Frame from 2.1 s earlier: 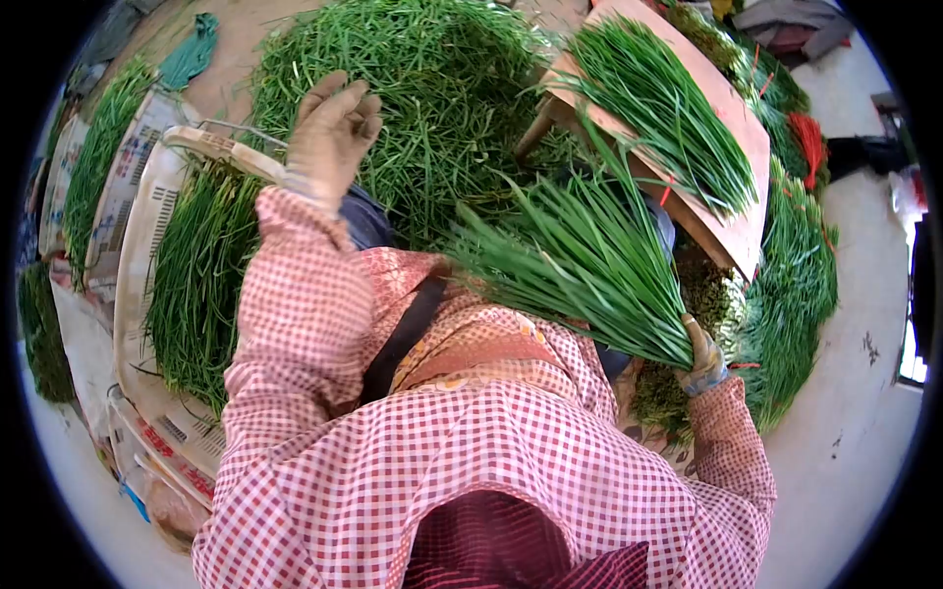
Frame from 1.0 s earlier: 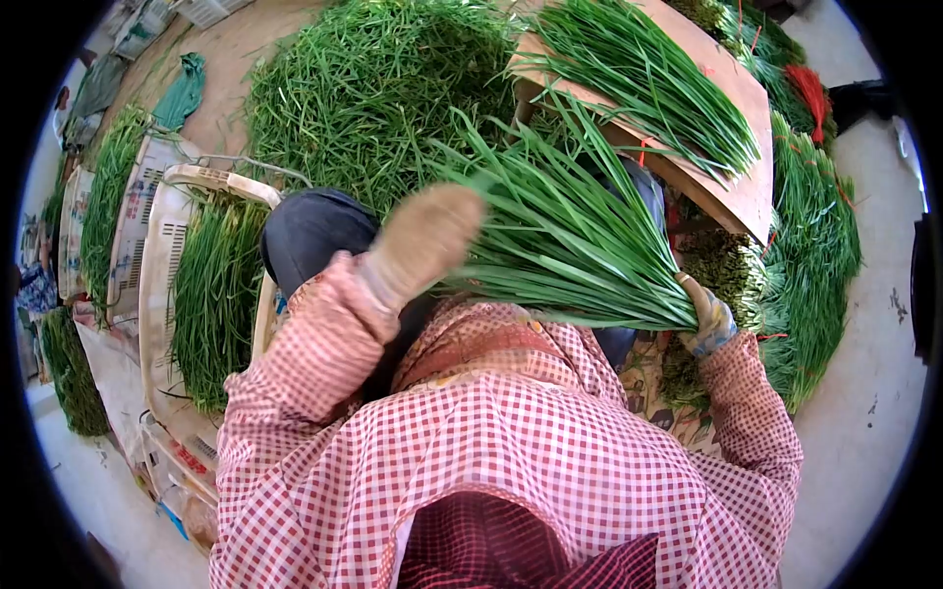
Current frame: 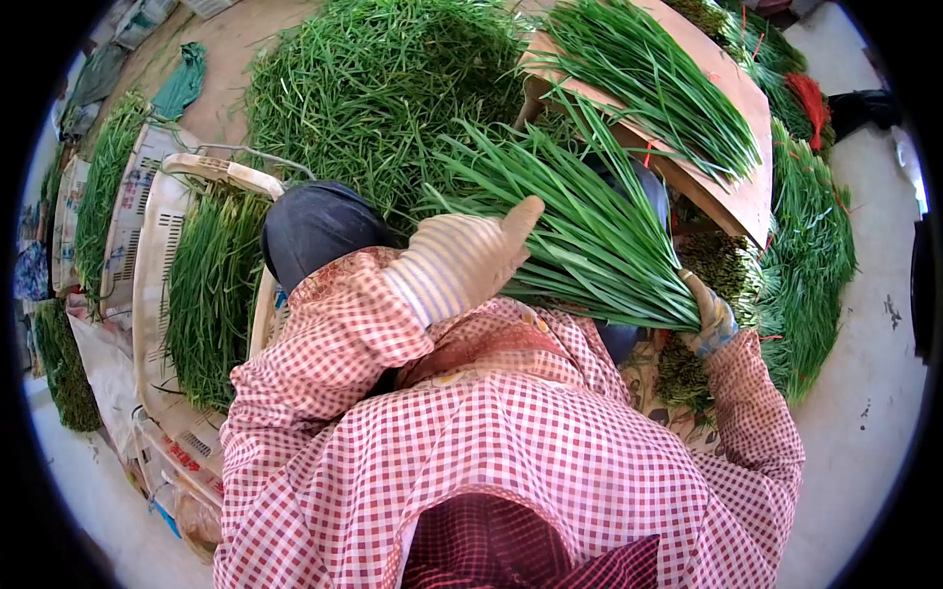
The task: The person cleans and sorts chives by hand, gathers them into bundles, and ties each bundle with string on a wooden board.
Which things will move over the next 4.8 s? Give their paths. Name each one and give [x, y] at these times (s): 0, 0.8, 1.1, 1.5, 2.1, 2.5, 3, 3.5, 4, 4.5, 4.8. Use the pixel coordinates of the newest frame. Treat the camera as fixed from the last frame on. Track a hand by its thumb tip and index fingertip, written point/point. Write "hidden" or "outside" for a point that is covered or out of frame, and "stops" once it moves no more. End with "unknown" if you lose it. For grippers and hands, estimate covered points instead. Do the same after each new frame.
bunch of green chives: [589, 236] [598, 232] [435, 4] outside [656, 117] [685, 67] [690, 70] [694, 76] [683, 66] [689, 62] [691, 69]
left hand: [521, 254]/[526, 207] [389, 254]/[392, 243] [498, 345]/[516, 316] [603, 198]/[623, 107] [601, 46]/[624, 52] outside [735, 161]/[768, 107] [712, 152]/[736, 113] [716, 150]/[733, 114] [730, 145]/[733, 111] [701, 141]/[733, 102]
right hand: [676, 318]/[685, 268] [697, 282]/[703, 208] [625, 66]/[588, 31] [608, 51]/[567, 6] [702, 208]/[705, 171] [741, 164]/[742, 132] [734, 159]/[731, 125] [751, 172]/[750, 148] [720, 186]/[741, 118] [723, 155]/[746, 114] [716, 148]/[747, 115]

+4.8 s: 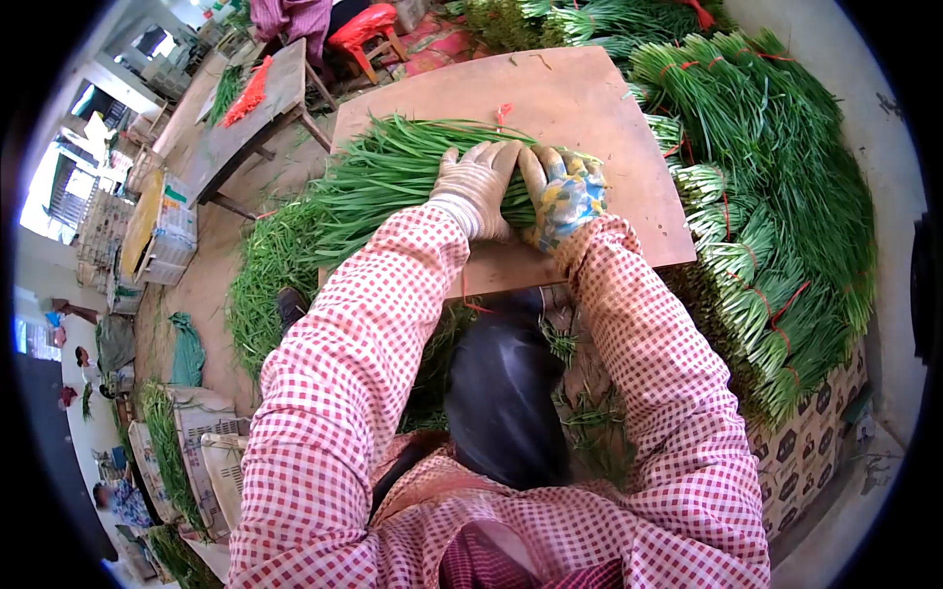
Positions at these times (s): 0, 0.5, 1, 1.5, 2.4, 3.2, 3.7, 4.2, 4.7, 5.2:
bunch of green chives: [427, 180] [456, 184] [436, 192] [408, 198] [429, 178] [430, 173] [431, 184] [422, 178] [431, 185] [440, 184]
red tying string: [502, 116] [502, 116] [502, 116] [502, 116] [502, 116] [502, 116] [543, 141] [443, 283] [459, 285] [456, 307]
left hand: [507, 231]/[512, 143] [509, 238]/[514, 148] [506, 233]/[507, 152] [515, 227]/[502, 153] [501, 228]/[500, 145] [500, 224]/[498, 159] [501, 226]/[500, 157] [502, 227]/[506, 166] [502, 225]/[506, 159] [505, 223]/[507, 150]
right hand: [527, 223]/[526, 149] [666, 152]/[647, 144] [547, 108]/[562, 117] [523, 226]/[511, 157] [524, 216]/[520, 160] [503, 104]/[518, 106] [552, 127]/[559, 119] [500, 161]/[502, 156] [506, 255]/[510, 249] [475, 304]/[468, 294]

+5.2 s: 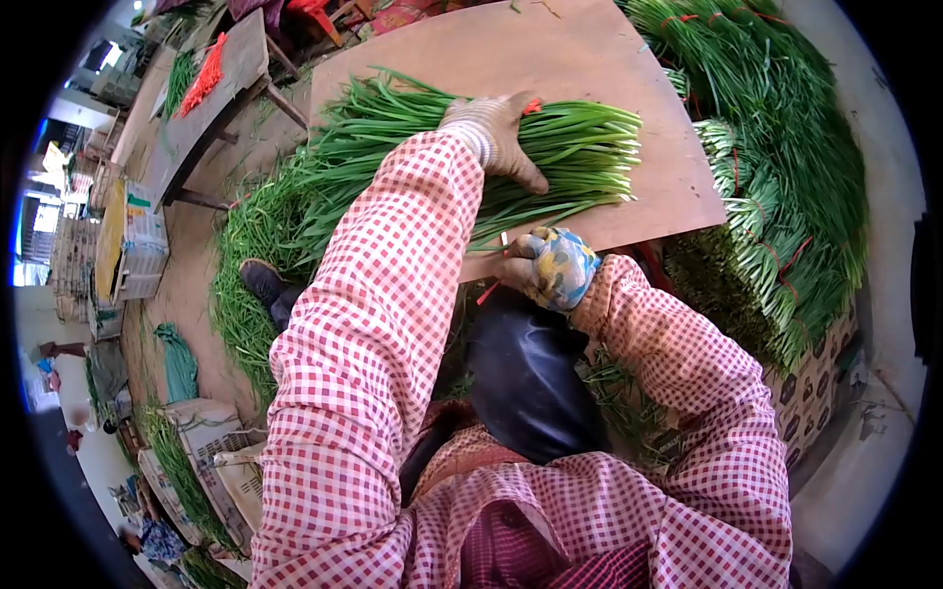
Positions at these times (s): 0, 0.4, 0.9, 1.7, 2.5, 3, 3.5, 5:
bunch of green chives: [457, 147] [455, 150] [452, 156] [428, 154] [429, 162] [425, 164] [420, 158] [476, 159]
red tying string: [492, 287] [551, 251] [556, 235] [561, 175] [553, 163] [551, 166] [542, 170] [552, 179]
left hand: [540, 188]/[529, 105] [537, 189]/[525, 101] [538, 188]/[524, 104] [540, 190]/[523, 111] [540, 187]/[525, 114] [541, 191]/[526, 114] [540, 187]/[523, 107] [446, 221]/[459, 123]
right hand: [513, 282]/[503, 271] [571, 301]/[566, 289] [572, 283]/[567, 273] [557, 137]/[560, 81] [541, 129]/[557, 83] [543, 122]/[544, 99] [524, 135]/[533, 129] [601, 270]/[591, 232]

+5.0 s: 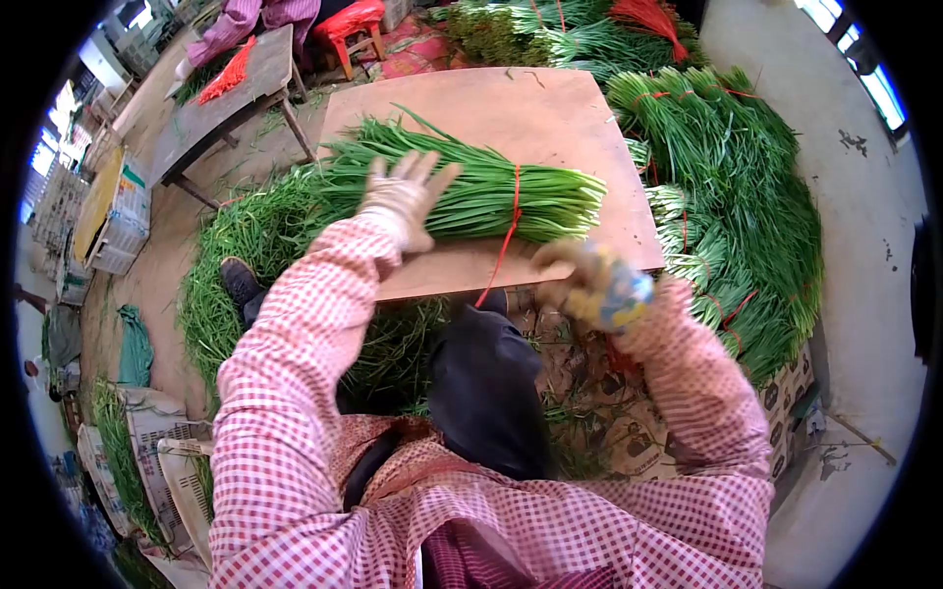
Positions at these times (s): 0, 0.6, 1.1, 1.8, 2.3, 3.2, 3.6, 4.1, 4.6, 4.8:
bunch of green chives: [457, 194] [424, 217] [401, 240] [406, 259] [352, 250] [270, 190] [348, 232] [352, 213] [372, 202] [371, 205]
red tying string: [516, 218] [467, 258] [407, 282] [405, 322] [394, 379] [427, 213] [428, 224] [432, 197] stops
left hand: [424, 242]/[449, 164] [418, 340]/[426, 322] [424, 334]/[415, 280] [364, 342]/[393, 306] [380, 370]/[382, 301] [350, 217]/[378, 181] [371, 241]/[400, 234] [437, 300]/[405, 229] [407, 239]/[411, 151] [411, 237]/[413, 153]
right hand: [546, 283]/[540, 254] [477, 265]/[496, 220] [431, 297]/[461, 257] [447, 304]/[456, 291] [408, 378]/[404, 284] [325, 206]/[340, 128] [443, 184]/[454, 130] [476, 237]/[443, 152] [485, 222]/[436, 148] [487, 222]/[439, 148]

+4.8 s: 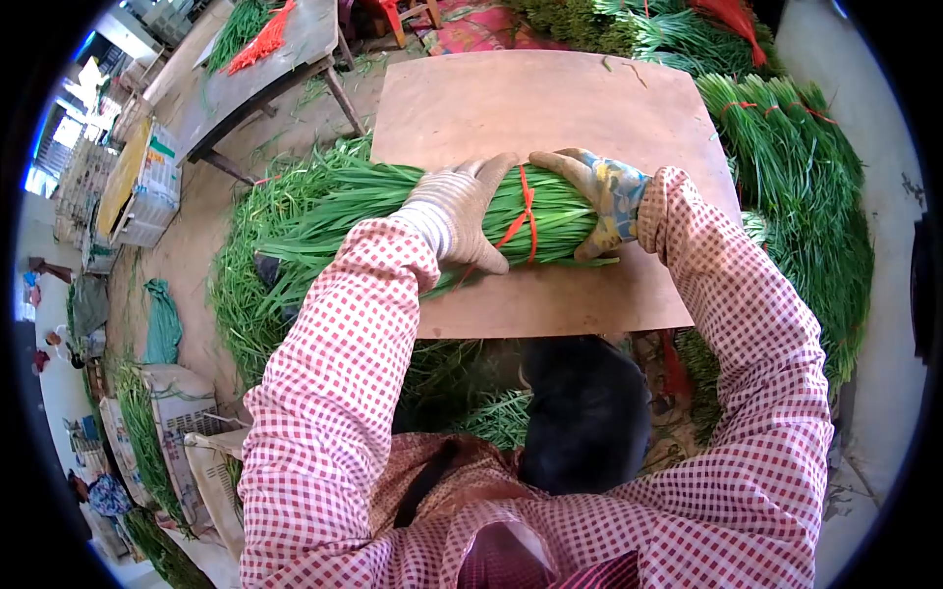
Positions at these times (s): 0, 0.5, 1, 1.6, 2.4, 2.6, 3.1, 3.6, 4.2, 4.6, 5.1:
bunch of green chives: [449, 218] [432, 210] [441, 217] [452, 220] [458, 222] [471, 218] [480, 220] [783, 258] [649, 347] [635, 328] [696, 384]
red tying string: [528, 212] [527, 199] [520, 219] [511, 233] [546, 236] [546, 246] [544, 269] [756, 187] [625, 198] [545, 195] [704, 326]
left hand: [499, 264]/[504, 156] [486, 290]/[503, 161] [493, 291]/[519, 170] [491, 259]/[519, 154] [545, 239]/[540, 175] [555, 257]/[548, 173] [568, 280]/[565, 179] [884, 415]/[903, 217] [711, 418]/[720, 357] [639, 324]/[651, 289] [764, 455]/[755, 399]
right hand: [590, 254]/[538, 154] [529, 269]/[506, 247] [555, 274]/[554, 264] [512, 288]/[502, 299] [617, 212]/[603, 236] [573, 256]/[568, 271] [614, 387]/[608, 355] [731, 477]/[872, 358] [687, 480]/[703, 421] [780, 442]/[798, 409] [672, 485]/[737, 432]

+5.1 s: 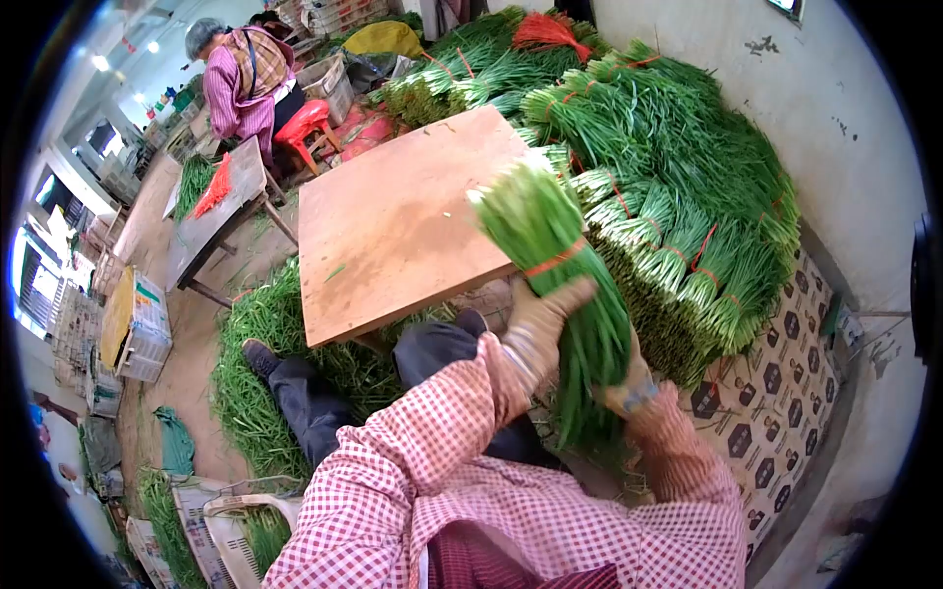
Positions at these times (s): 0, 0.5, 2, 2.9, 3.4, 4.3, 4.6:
bunch of green chives: [567, 302] [673, 264] [669, 255] [669, 255] [669, 255] hidden hidden
red tying string: [554, 261] [663, 214] [661, 251] [661, 251] [661, 251] hidden hidden
red tying string: hidden hidden hidden hidden [560, 353] [457, 241] [448, 257]
left hand: [589, 286]/[567, 260] [535, 270]/[527, 225] [521, 277]/[524, 225] [522, 279]/[528, 225] [531, 269]/[530, 218] [268, 379]/[250, 363] [310, 511]/[293, 500]
right hand: [580, 383]/[613, 311] [676, 314]/[695, 281] [565, 417]/[568, 420] [592, 410]/[596, 411] [597, 397]/[597, 394] [439, 172]/[433, 154] [416, 263]/[413, 211]

